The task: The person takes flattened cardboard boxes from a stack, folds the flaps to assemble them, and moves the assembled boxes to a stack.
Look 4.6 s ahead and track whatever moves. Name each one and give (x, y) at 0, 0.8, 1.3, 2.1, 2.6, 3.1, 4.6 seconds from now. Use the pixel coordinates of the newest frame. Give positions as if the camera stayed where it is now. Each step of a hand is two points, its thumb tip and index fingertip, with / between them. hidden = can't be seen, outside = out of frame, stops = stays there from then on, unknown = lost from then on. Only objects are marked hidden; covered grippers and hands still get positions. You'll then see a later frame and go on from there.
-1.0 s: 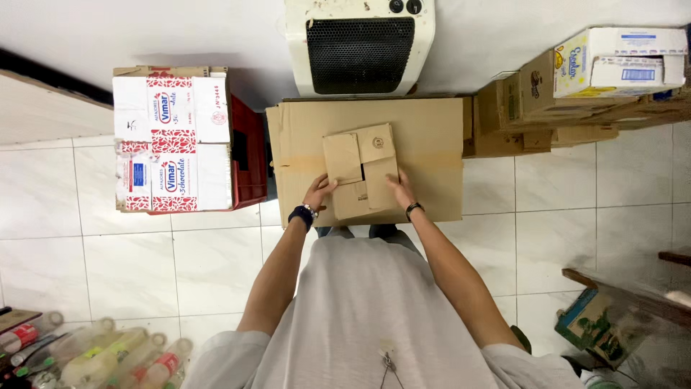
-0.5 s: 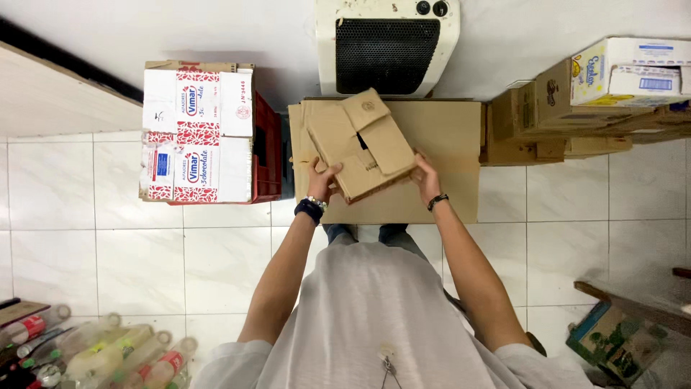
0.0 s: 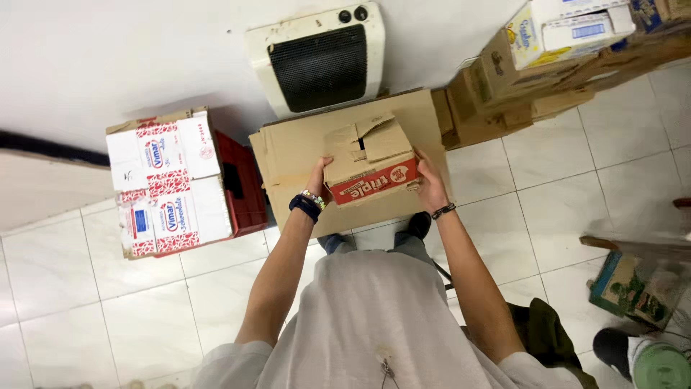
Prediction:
small brown cardboard box with red 'triple' label: (369, 159) (580, 102) (608, 63) outside outside outside outside
left hand: (335, 154)/(339, 160) (506, 114)/(493, 129) (572, 77)/(544, 78) outside outside outside (630, 33)/(605, 16)
right hand: (419, 153)/(413, 143) (567, 169)/(612, 132) (629, 109)/(649, 79) outside outside outside (677, 20)/(674, 6)

